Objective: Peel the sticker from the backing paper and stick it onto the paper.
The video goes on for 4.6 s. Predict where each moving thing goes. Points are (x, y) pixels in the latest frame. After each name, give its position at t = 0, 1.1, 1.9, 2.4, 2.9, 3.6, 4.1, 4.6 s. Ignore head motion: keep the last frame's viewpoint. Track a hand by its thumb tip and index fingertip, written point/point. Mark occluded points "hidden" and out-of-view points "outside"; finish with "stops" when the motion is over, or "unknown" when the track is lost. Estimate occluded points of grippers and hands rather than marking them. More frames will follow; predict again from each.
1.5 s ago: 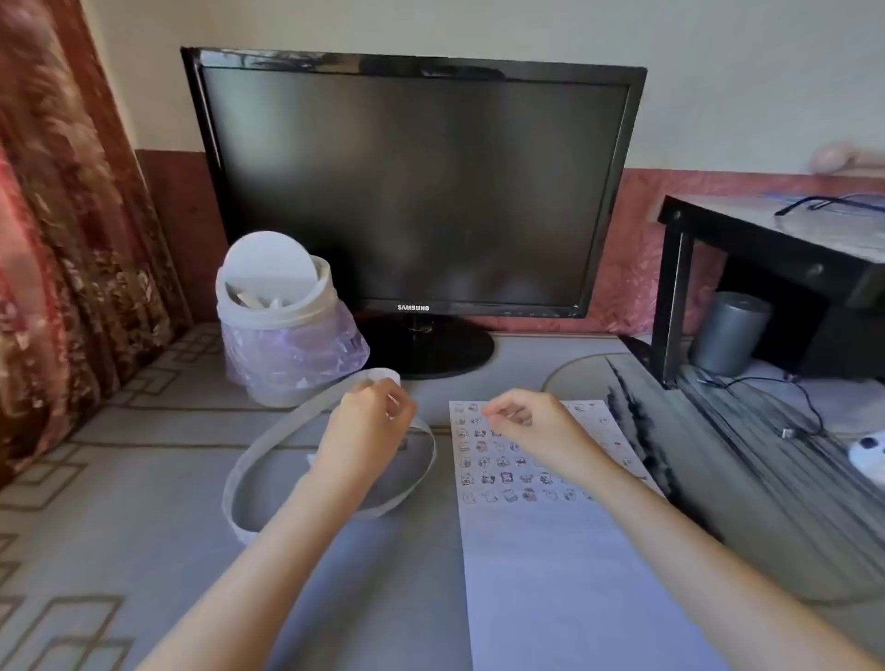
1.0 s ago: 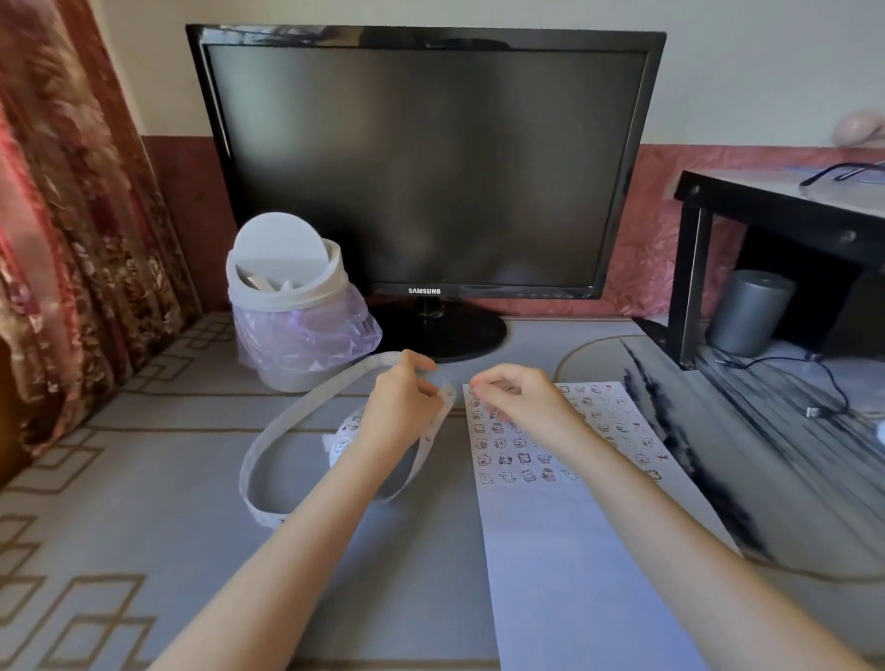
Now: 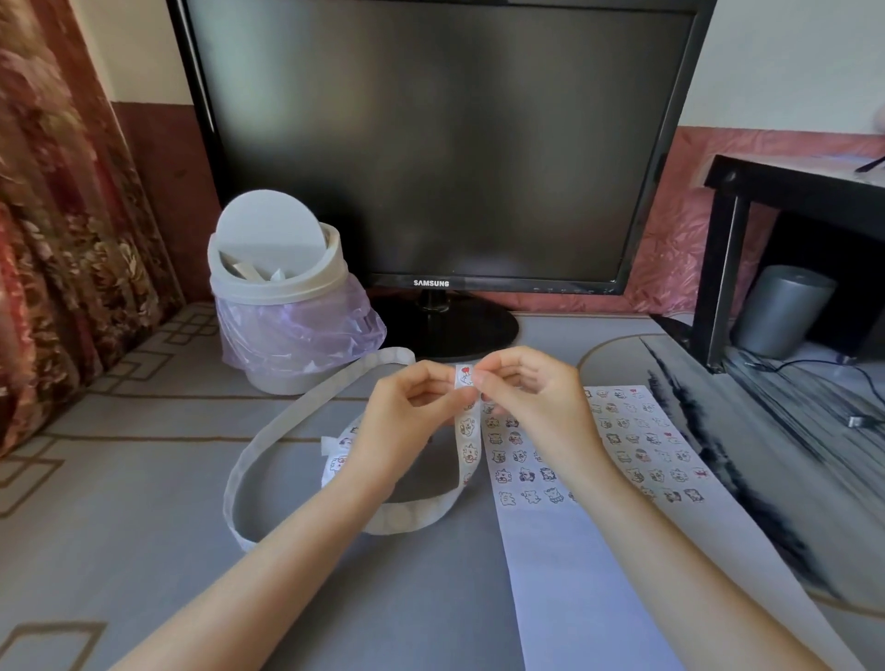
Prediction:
long white sticker backing strip: (340, 451) (338, 446) (338, 444) (338, 447) (358, 429) (371, 433) stops
round sticker with red heart: (466, 375) (462, 387) (472, 382) (470, 397) (555, 418) (729, 490) (726, 496) (724, 498)
left hand: (475, 394)/(473, 387) (474, 399)/(475, 390) (465, 397)/(469, 396) (462, 402)/(462, 400) (500, 426)/(498, 431) (529, 458)/(526, 470) (524, 458)/(521, 470) (523, 459)/(518, 470)
right hand: (474, 377)/(474, 373) (470, 388)/(470, 388) (479, 378)/(473, 390) (475, 400)/(472, 404) (554, 419)/(553, 418) (725, 485)/(720, 488) (719, 490)/(718, 493) (714, 490)/(716, 492)

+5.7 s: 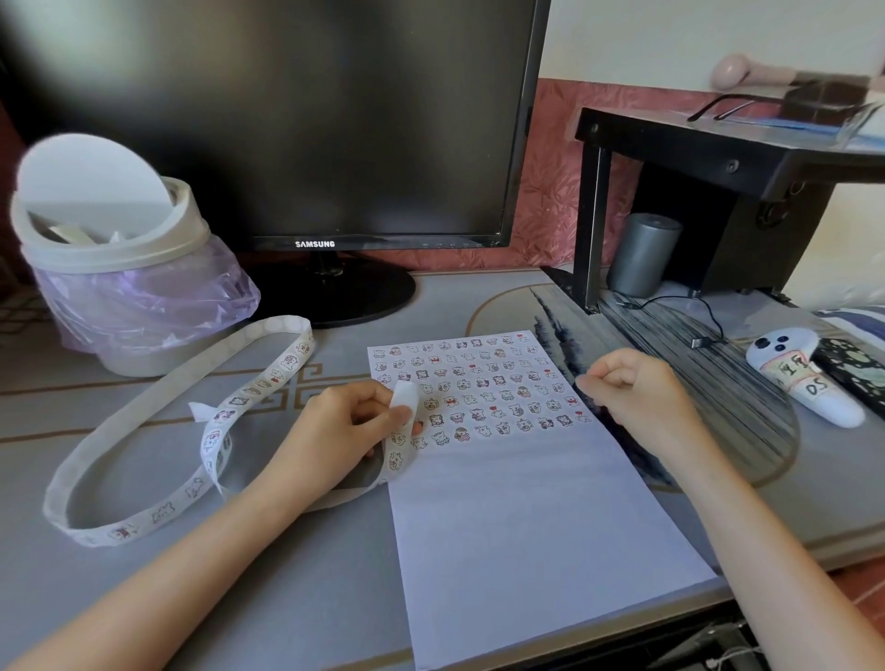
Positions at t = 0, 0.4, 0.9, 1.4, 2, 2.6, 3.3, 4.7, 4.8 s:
long white sticker backing strip: (239, 401) (238, 407) (225, 418) (228, 414) (229, 414) (225, 412) (234, 400) stops
round cartoon sticker: hidden hidden (358, 368) (362, 365) (363, 371) (361, 384) (390, 456) (393, 471) (393, 470)
round cartoon sticker: hidden hidden (365, 393) (373, 389) (375, 396) (372, 409) (369, 417) stops
round cartoon sticker: hidden hidden (367, 419) hidden hidden (378, 433) (374, 439) stops
left hand: (407, 407)/(405, 420) (384, 377)/(385, 387) (360, 364)/(368, 371) (355, 362)/(373, 368) (358, 365)/(373, 372) (358, 370)/(372, 385) (356, 383)/(368, 397) stops
right hand: (575, 378)/(584, 381) (389, 372)/(394, 368) (364, 365)/(368, 348) (373, 364)/(367, 355) (371, 371)/(368, 364) (365, 379)/(368, 380) (397, 451)/(399, 450) (396, 465)/(403, 454) (399, 461)/(408, 440)

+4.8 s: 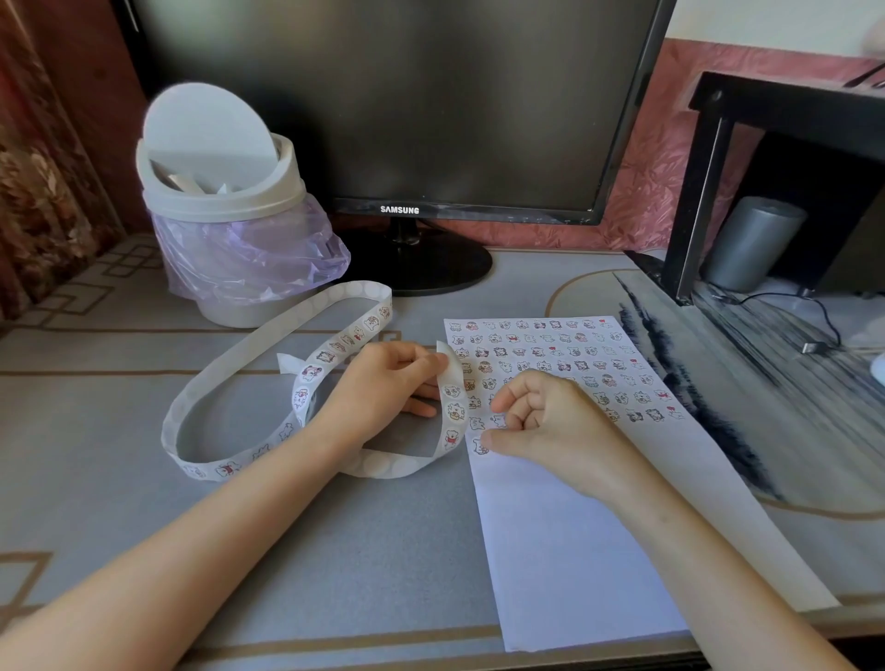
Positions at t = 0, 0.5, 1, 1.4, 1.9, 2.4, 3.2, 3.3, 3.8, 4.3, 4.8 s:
round cartoon sticker: (452, 392) (452, 391) (450, 379) (449, 358) (461, 353) (465, 356) (483, 379) (498, 407) (508, 440) stops
round cartoon sticker: (455, 414) (455, 414) (452, 403) (453, 385) (462, 377) (467, 381) (454, 394) (457, 399) (459, 407) stops
round sticker with red cartoon: (452, 437) (452, 437) (449, 428) (452, 411) (459, 404) (456, 410) (450, 421) (453, 425) (453, 432) stops
left hand: (443, 355)/(450, 372) (443, 357)/(450, 374) (441, 338)/(451, 361) (432, 312)/(449, 347) (452, 342)/(467, 351) (457, 345)/(472, 354) (447, 347)/(457, 368) (451, 355)/(461, 372) (455, 364)/(462, 385) stops
right hand: (480, 437)/(493, 416) (475, 427)/(494, 416) (487, 355)/(488, 363) (461, 360)/(460, 346) (470, 354)/(468, 342) (468, 358)/(468, 349) (490, 376)/(493, 374) (501, 404)/(504, 402) (506, 432)/(508, 433) (509, 434)/(507, 434) (500, 437)/(506, 427)

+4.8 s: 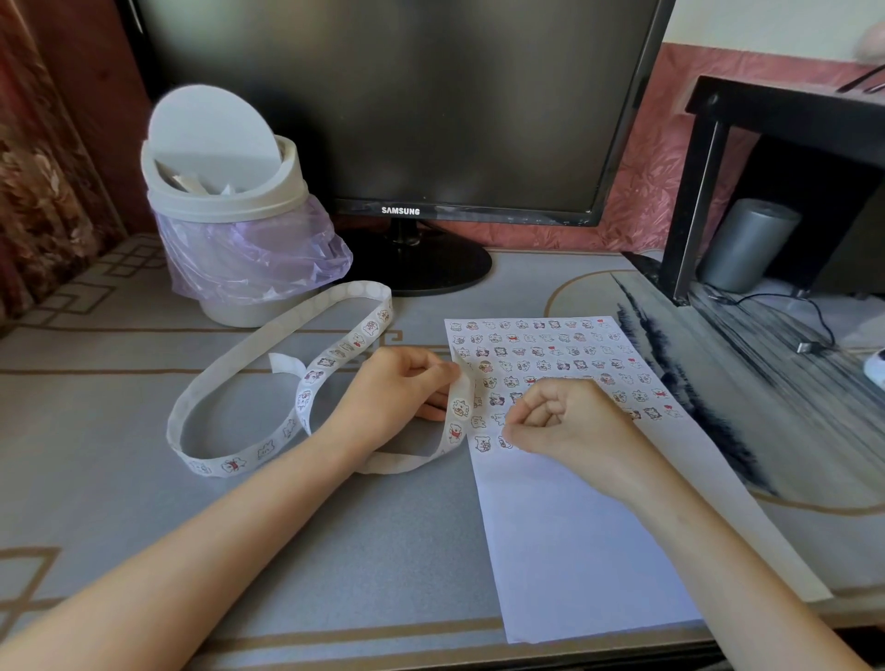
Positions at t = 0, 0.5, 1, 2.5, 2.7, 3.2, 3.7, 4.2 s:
long white sticker backing strip: (325, 362) (327, 361) (328, 366) (339, 352) (337, 348) (337, 352) (333, 347) (333, 346)
round cartoon sticker: (462, 408) (462, 408) (452, 382) (471, 364) (472, 364) (472, 367) (537, 409) (532, 434)
round sticker with red cartoon: (456, 433) (456, 433) (446, 409) (472, 393) (472, 391) (472, 389) (473, 414) (473, 417)
left hand: (456, 365)/(460, 386) (455, 366)/(459, 389) (446, 336)/(454, 362) (476, 364)/(475, 368) (480, 362)/(478, 368) (464, 349)/(469, 370) (467, 372)/(468, 390) (467, 373)/(471, 393)
right hand: (501, 434)/(506, 424) (497, 426)/(511, 411) (496, 370)/(500, 376) (479, 367)/(477, 358) (480, 369)/(480, 359) (479, 365)/(480, 365) (537, 399)/(540, 406) (529, 427)/(532, 427)

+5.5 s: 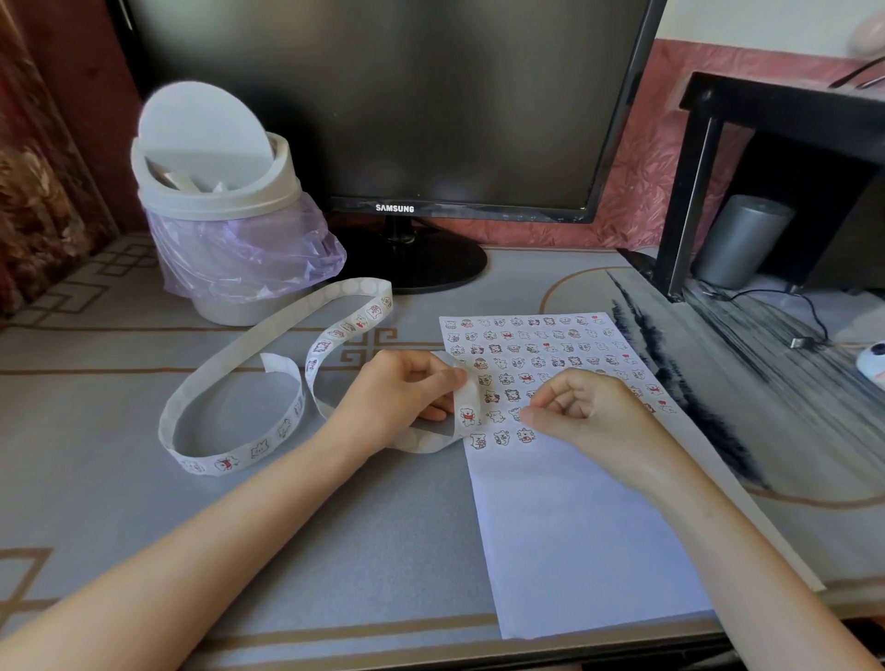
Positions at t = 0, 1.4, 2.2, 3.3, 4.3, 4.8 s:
long white sticker backing strip: (325, 344) (326, 342) (336, 352) (350, 345) (340, 343) (338, 342)
round sticker with red cartoon: (466, 415) (466, 408) (455, 369) (472, 357) (519, 383) (545, 423)
left hand: (461, 372)/(463, 390) (460, 365)/(464, 385) (444, 324)/(456, 348) (475, 359)/(476, 365) (459, 356)/(464, 380) (459, 368)/(459, 390)
right hand: (516, 416)/(528, 410) (508, 436)/(524, 421) (466, 364)/(477, 346) (477, 358)/(478, 352) (519, 381)/(522, 379) (537, 420)/(543, 421)

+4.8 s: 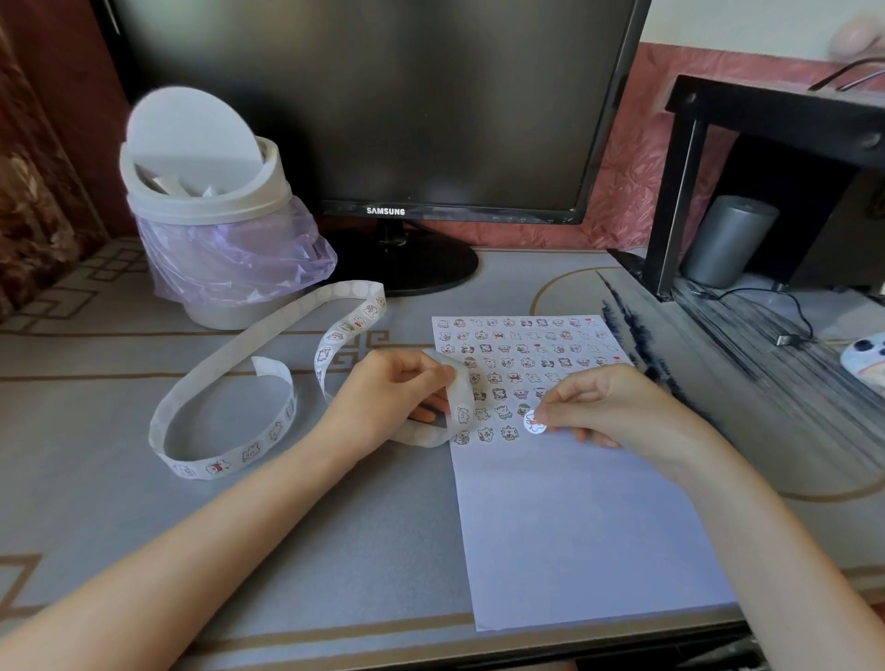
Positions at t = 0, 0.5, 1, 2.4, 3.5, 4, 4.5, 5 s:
long white sticker backing strip: (329, 344) (329, 344) (330, 344) (329, 345) (346, 341) stops
left hand: (450, 369)/(451, 391) (449, 370)/(449, 392) (450, 370)/(450, 392) (449, 369)/(452, 391) (454, 345)/(462, 361) (456, 347)/(466, 359) (455, 345)/(467, 365) (449, 348)/(455, 374)
right hand: (527, 419)/(534, 420) (525, 425)/(532, 423) (528, 426)/(534, 426) (534, 406)/(545, 404) (466, 357)/(464, 351) (465, 356)/(466, 348) (467, 364)/(467, 360) (464, 368)/(468, 372)

